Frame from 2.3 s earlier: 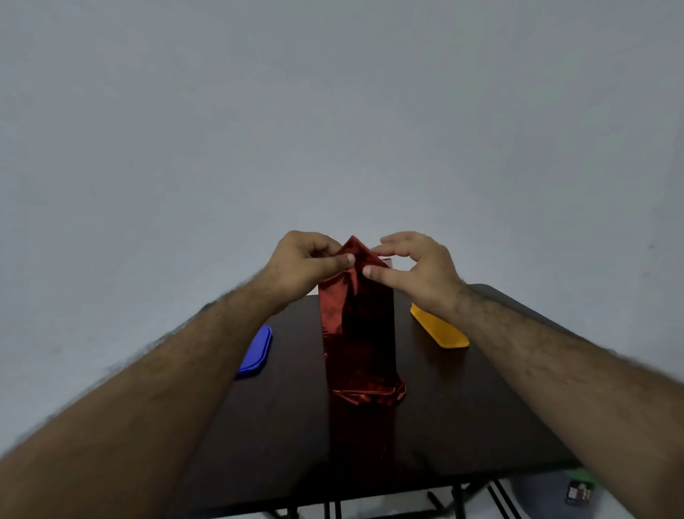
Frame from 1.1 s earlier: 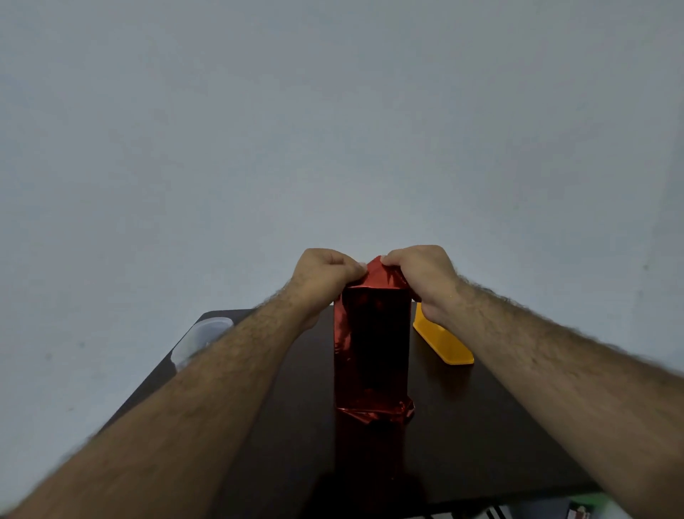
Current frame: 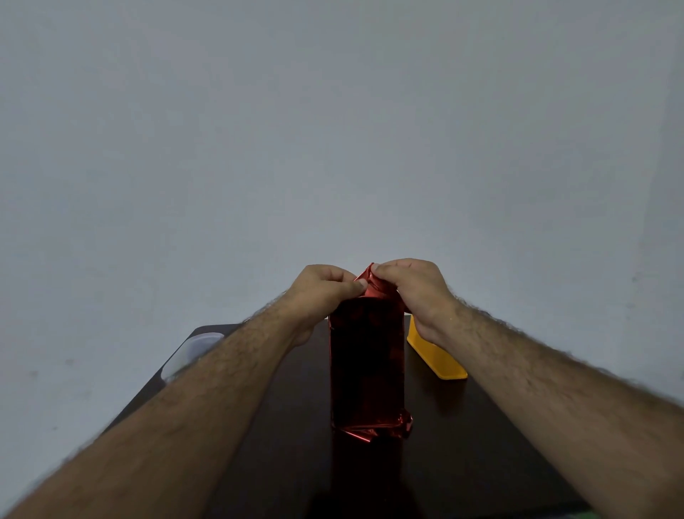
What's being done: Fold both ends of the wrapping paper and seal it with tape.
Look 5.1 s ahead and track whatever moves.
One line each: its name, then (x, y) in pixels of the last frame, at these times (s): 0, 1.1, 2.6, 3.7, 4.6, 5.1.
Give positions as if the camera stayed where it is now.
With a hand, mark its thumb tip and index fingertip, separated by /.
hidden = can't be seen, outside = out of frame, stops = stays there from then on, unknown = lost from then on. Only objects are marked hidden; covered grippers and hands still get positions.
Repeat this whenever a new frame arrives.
box wrapped in red foil paper: (368, 358) (364, 368) (382, 368) stops
left hand: (362, 284)/(359, 296) (347, 298)/(356, 274) (363, 285)/(368, 275) (378, 292)/(380, 293) stops
right hand: (376, 266)/(372, 272) (373, 296)/(377, 292) (397, 291)/(385, 289) (399, 291)/(390, 293) (454, 324)/(463, 329) (449, 333)/(455, 333)

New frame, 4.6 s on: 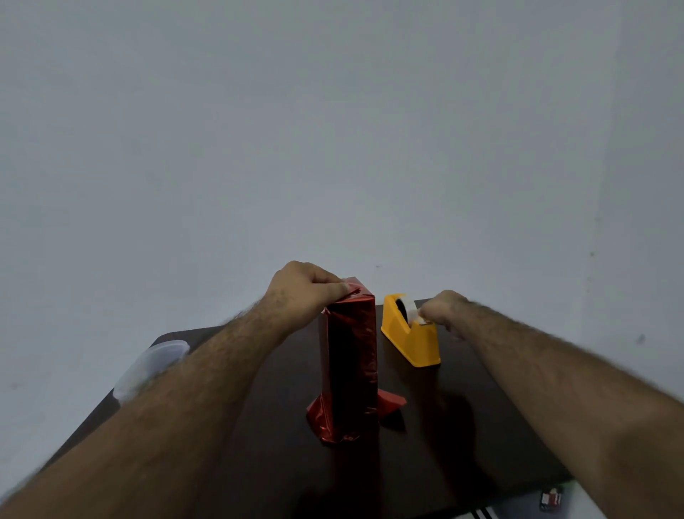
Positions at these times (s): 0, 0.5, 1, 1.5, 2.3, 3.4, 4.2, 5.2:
piece of clear tape: hidden (425, 321) (427, 322) (420, 305) (357, 284) (355, 286) hidden hidden
right hand: (424, 311)/(433, 315) (420, 320)/(426, 319) (420, 333)/(431, 330) (423, 304)/(421, 301) (366, 286)/(372, 276) (362, 292)/(397, 317) (354, 286)/(367, 295) (344, 288)/(339, 295)

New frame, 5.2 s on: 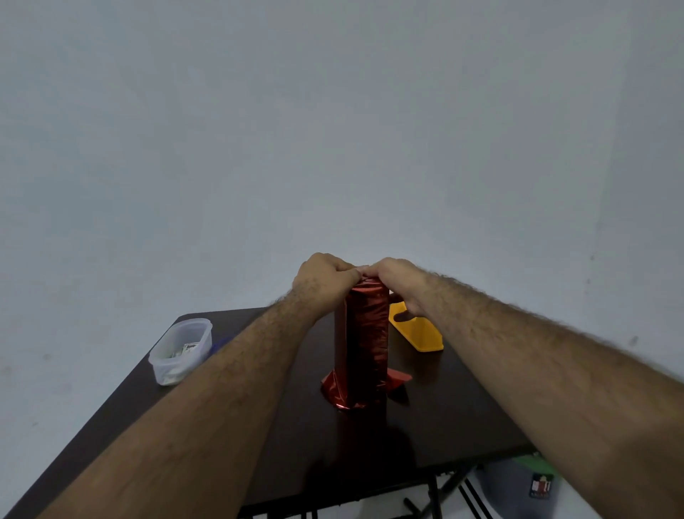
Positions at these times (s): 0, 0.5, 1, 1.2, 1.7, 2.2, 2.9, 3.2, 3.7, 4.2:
box wrapped in red foil paper: (362, 341) (367, 337) (355, 318) (353, 280) (362, 297) (336, 302) (330, 300) (332, 296) (317, 304) (318, 302)
left hand: (356, 270)/(361, 275) (390, 302)/(336, 262) (379, 323)/(364, 272) (334, 325)/(367, 282) (339, 337)/(293, 298) (332, 303)/(318, 288) (331, 302)/(314, 286) (333, 301)/(314, 284) (308, 299)/(304, 288) (311, 299)/(300, 280)
right hand: (361, 273)/(355, 279) (388, 276)/(367, 269) (382, 256)/(381, 268) (376, 268)/(378, 288) (345, 364)/(358, 324) (339, 265)/(359, 239) (294, 232)/(311, 238) (305, 254)/(311, 251) (306, 224)/(325, 244) (322, 242)/(331, 247)

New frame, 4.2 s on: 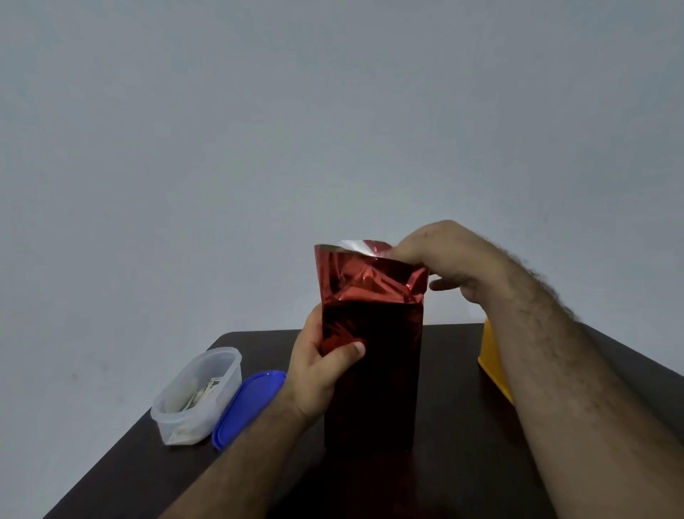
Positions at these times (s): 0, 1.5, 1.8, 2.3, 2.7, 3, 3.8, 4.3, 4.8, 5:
box wrapped in red foil paper: (372, 347) (373, 337) (378, 335) (373, 334) (370, 331) (375, 331) (384, 333) (375, 339) stops
left hand: (360, 343)/(347, 309) (330, 265)/(339, 270) (310, 241)/(330, 253) (353, 262)/(336, 258) (328, 231)/(321, 243) (304, 208)/(310, 225) (367, 263)/(366, 263) (355, 257)/(366, 267) (351, 274)/(354, 275) (360, 285)/(356, 272)
right hand: (378, 255)/(392, 263) (451, 263)/(404, 257) (411, 252)/(401, 247) (400, 260)/(396, 243) (391, 263)/(389, 250) (404, 259)/(400, 248) (442, 250)/(416, 248) (361, 278)/(364, 259) (363, 293)/(364, 288) (367, 292)/(377, 293)

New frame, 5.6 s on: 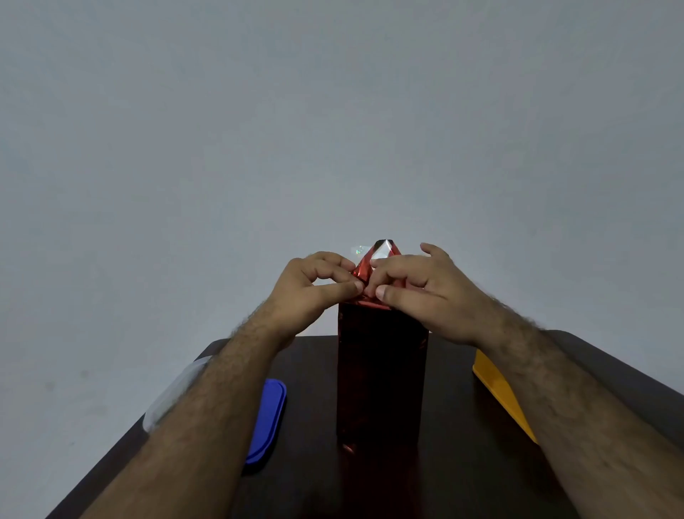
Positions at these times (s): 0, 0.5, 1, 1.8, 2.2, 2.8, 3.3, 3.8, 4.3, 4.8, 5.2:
piece of clear tape: hidden hidden hidden hidden hidden hidden (554, 369) (561, 383) (567, 391) (488, 288) (354, 261)
left hand: (358, 288)/(358, 289) (357, 284)/(360, 273) (367, 294)/(365, 278) (383, 312)/(374, 276) (381, 308)/(371, 277) (374, 304)/(366, 277) (371, 302)/(363, 276) (370, 301)/(361, 274) (371, 305)/(363, 275) (373, 304)/(364, 276) (371, 303)/(358, 281)
right hand: (382, 288)/(371, 295) (392, 291)/(368, 297) (469, 240)/(445, 241) (523, 309)/(519, 310) (553, 372)/(570, 384) (552, 387)/(547, 380) (558, 379)/(556, 371) (560, 396)/(572, 398) (565, 405)/(581, 402) (494, 294)/(508, 295) (353, 259)/(346, 259)

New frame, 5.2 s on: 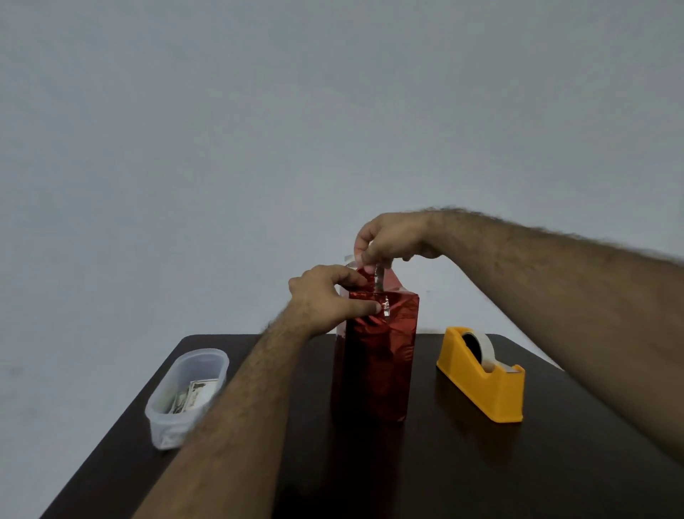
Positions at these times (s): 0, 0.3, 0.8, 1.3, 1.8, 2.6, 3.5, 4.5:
box wrapped in red foil paper: (375, 345) (375, 346) (375, 344) (376, 344) (378, 344) (378, 341) (408, 347) (399, 350)
piece of clear tape: (364, 264) (362, 275) (373, 286) (374, 288) (381, 288) hidden hidden hidden
left hand: (381, 302)/(366, 282) (379, 303)/(347, 273) (381, 301)/(348, 269) (376, 304)/(346, 272) (378, 304)/(348, 271) (381, 302)/(350, 271) (397, 320)/(368, 272) (401, 314)/(384, 290)
right hand: (364, 262)/(358, 262) (367, 278)/(372, 280) (374, 284)/(377, 285) (369, 291)/(382, 277) (383, 287)/(381, 257) (414, 231)/(408, 235) (451, 265)/(417, 277) (399, 313)/(395, 290)

